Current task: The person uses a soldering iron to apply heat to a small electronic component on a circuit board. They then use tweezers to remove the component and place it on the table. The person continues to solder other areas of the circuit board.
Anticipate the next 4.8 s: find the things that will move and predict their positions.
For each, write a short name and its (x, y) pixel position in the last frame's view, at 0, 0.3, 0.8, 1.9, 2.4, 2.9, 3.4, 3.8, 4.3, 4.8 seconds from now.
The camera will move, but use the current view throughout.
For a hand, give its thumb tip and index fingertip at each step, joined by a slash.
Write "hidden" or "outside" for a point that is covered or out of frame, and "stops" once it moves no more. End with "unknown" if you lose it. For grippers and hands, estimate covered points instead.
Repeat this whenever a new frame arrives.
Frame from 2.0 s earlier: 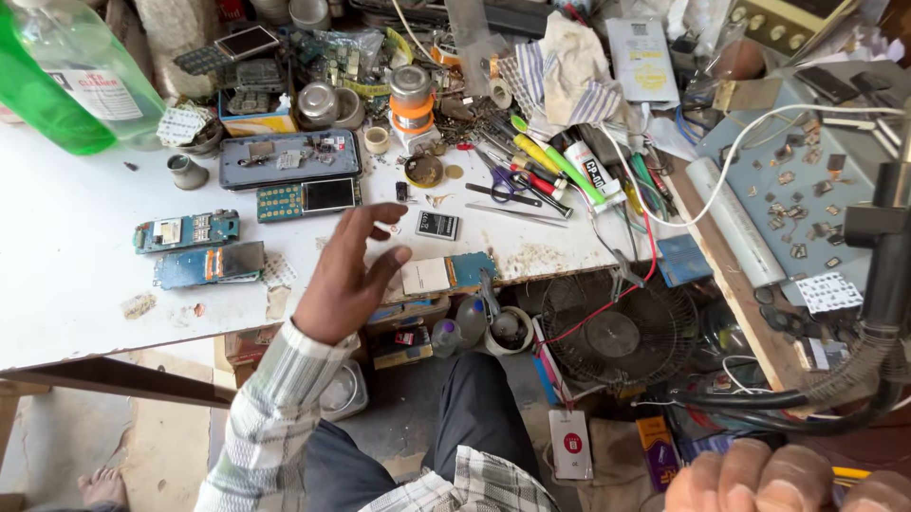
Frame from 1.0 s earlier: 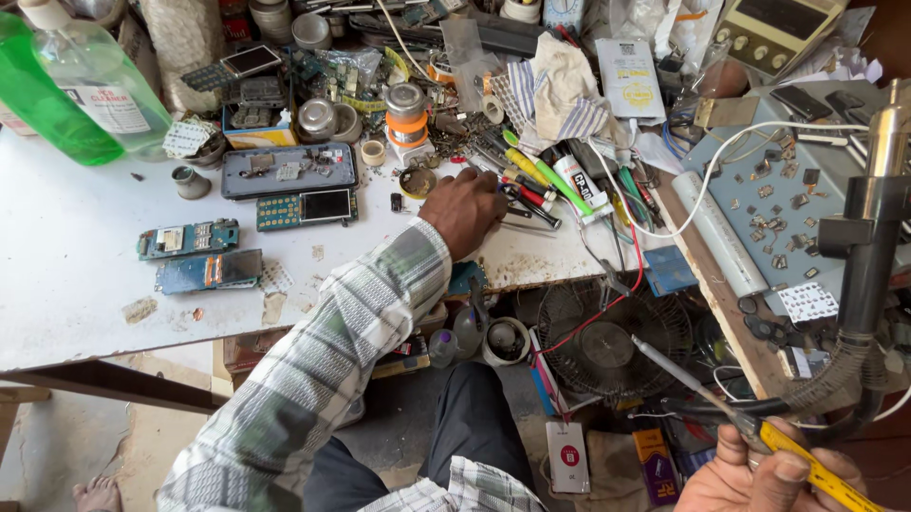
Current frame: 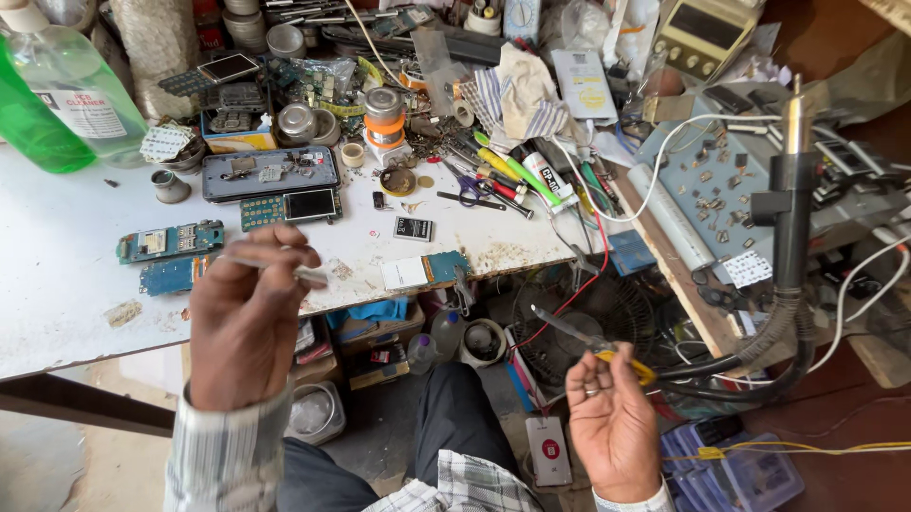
yellow soldering iron: (609, 356) (574, 343) (579, 306) (497, 165) (487, 162) (484, 159) (495, 161) (536, 183) (564, 204) (563, 263)
silver tweezers: (278, 266) (259, 335) (256, 356) (289, 232) (293, 234) (293, 235) (294, 234) (299, 228) (308, 227) (404, 337)
left hand: (282, 265)/(287, 258) (228, 328)/(250, 311) (278, 351)/(293, 337) (310, 228)/(313, 212) (313, 228)/(312, 215) (312, 231)/(313, 215) (314, 230)/(313, 215) (314, 226)/(311, 211) (313, 224)/(305, 216) (407, 317)/(405, 314)
right hand: (626, 360)/(623, 349) (594, 344)/(588, 336) (589, 315)/(595, 303) (490, 159)/(503, 159) (476, 156)/(490, 155) (477, 155)/(490, 154) (489, 153)/(496, 154) (548, 178)/(541, 171) (581, 201)/(576, 193) (547, 267)/(570, 245)

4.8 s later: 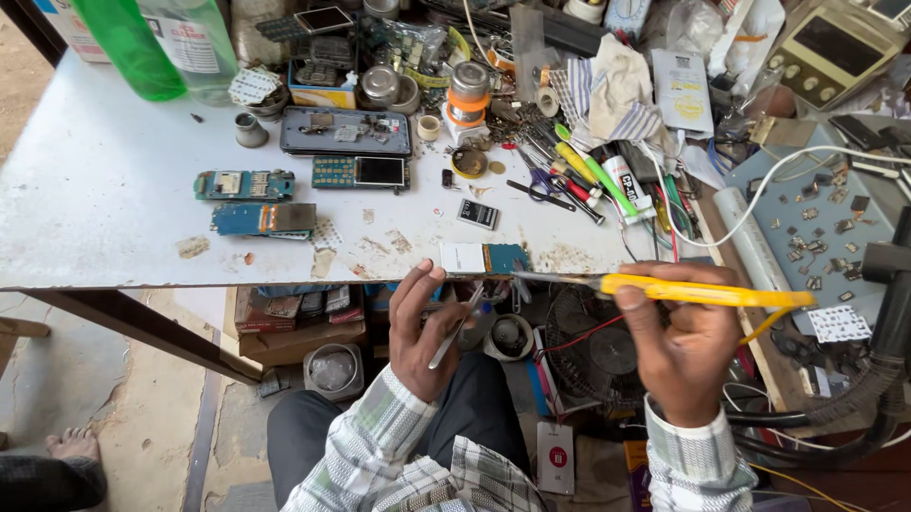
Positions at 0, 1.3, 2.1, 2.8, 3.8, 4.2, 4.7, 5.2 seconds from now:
yellow soldering iron: (648, 287) (603, 273) (606, 275) (607, 266) (611, 254) stops
silver tweezers: (455, 329) (466, 320) (471, 320) stops
left hand: (461, 309)/(461, 306) (470, 300)/(472, 297) (476, 301)/(478, 298) (484, 302)/(484, 302) stops
right hand: (628, 289)/(659, 269) (569, 279)/(589, 259) (571, 280)/(590, 261) (572, 273)/(590, 254) (580, 263)/(597, 246) stops

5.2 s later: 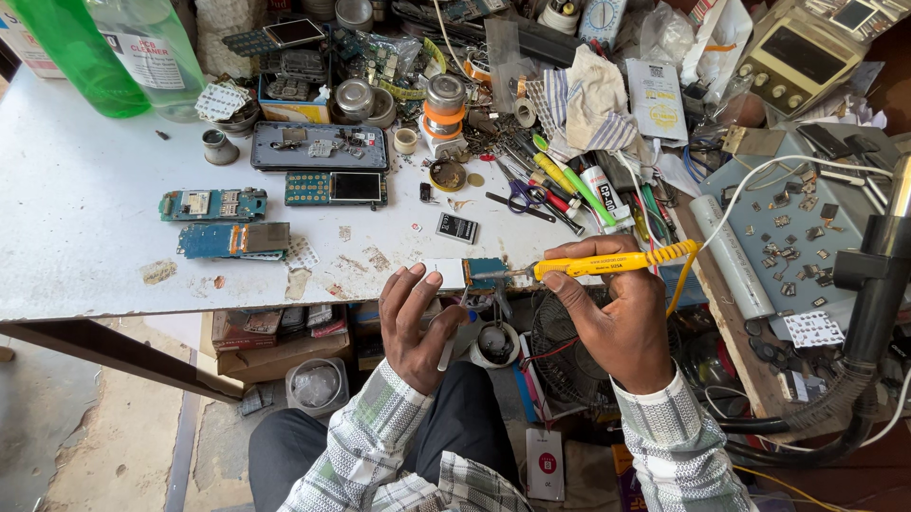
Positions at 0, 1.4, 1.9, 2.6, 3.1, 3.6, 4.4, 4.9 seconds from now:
yellow soldering iron: (581, 265) (587, 253) (587, 261) (584, 259) (592, 247) stops
right hand: (549, 276)/(567, 255) (558, 264)/(571, 245) (558, 273)/(573, 251) (551, 272)/(566, 250) (564, 258)/(578, 238) (564, 262)/(579, 239) (562, 266)/(577, 244) (568, 259)/(581, 242)

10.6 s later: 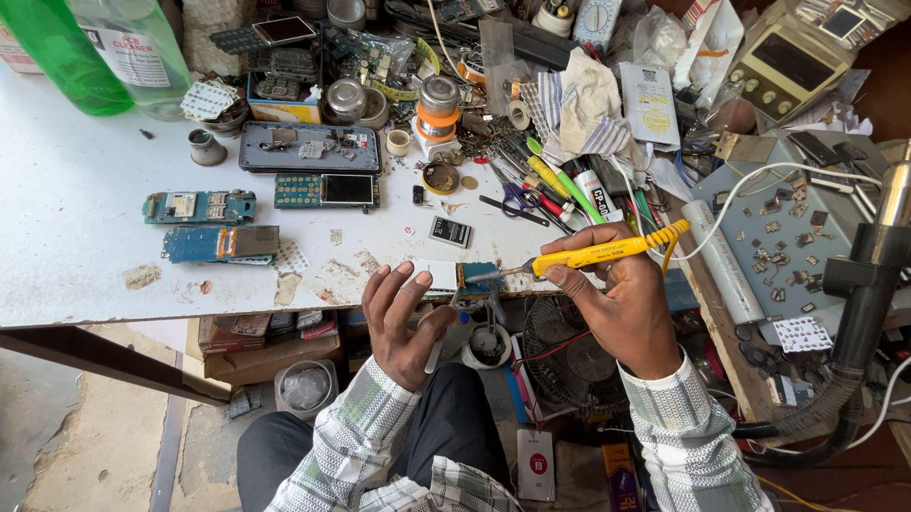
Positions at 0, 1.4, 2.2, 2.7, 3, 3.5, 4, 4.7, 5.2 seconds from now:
yellow soldering iron: (576, 256) (582, 256) (587, 256) (693, 280) (704, 306) (649, 337) (613, 352) (623, 355) (602, 326)
silver tweezers: (443, 333) (449, 333) (443, 330) (488, 267) (510, 235) (503, 239) stops
small white-backed phone display: (438, 274) (438, 274) (439, 271) hidden hidden hidden (427, 281) (430, 235) (438, 233)
left hand: (458, 311)/(449, 315) (462, 311)/(454, 316) (457, 309)/(449, 312) (459, 267)/(459, 260) (493, 223)/(487, 223) (432, 273)/(439, 244) (424, 300)/(423, 274) (431, 242)/(429, 230) (444, 243)/(441, 234)
right hand: (549, 271)/(563, 250) (556, 267)/(572, 246) (564, 265)/(583, 245) (682, 280)/(717, 280) (699, 310)/(735, 312) (652, 347)/(676, 342) (625, 364)/(619, 356) (643, 362)/(632, 357) (601, 331)/(621, 323)

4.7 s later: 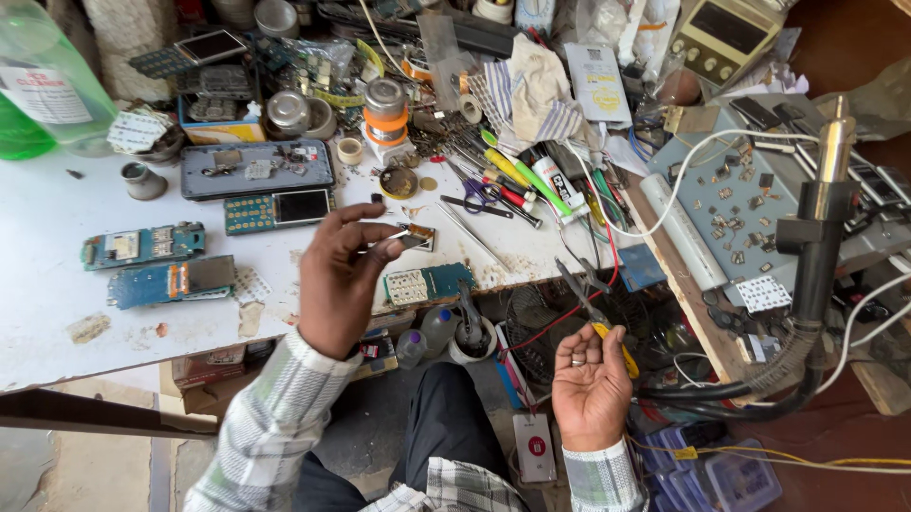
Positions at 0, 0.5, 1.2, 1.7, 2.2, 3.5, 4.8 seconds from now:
yellow soldering iron: (602, 330) (579, 306) (515, 306) stops
right hand: (621, 334)/(610, 330) (578, 311)/(596, 300) (503, 312)/(540, 307) (495, 315)/(529, 308) (496, 315)/(531, 307) (501, 314)/(536, 306) (501, 318)/(536, 313)

